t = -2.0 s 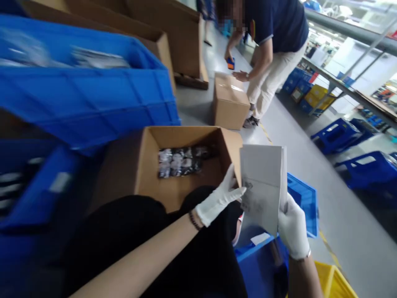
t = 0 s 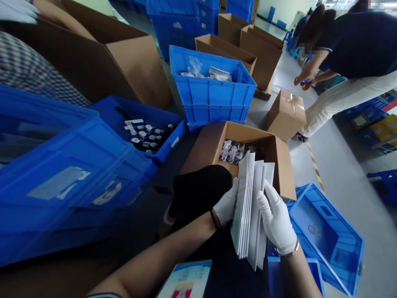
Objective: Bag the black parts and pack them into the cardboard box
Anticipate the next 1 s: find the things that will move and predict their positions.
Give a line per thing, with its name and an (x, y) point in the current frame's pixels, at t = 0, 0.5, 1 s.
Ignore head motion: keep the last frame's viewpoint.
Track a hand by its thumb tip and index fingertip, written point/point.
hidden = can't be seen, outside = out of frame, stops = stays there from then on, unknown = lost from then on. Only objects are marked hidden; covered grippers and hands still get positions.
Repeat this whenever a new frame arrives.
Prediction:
right hand: (258, 195)/(259, 176) (264, 195)/(266, 174) (246, 203)/(256, 177)

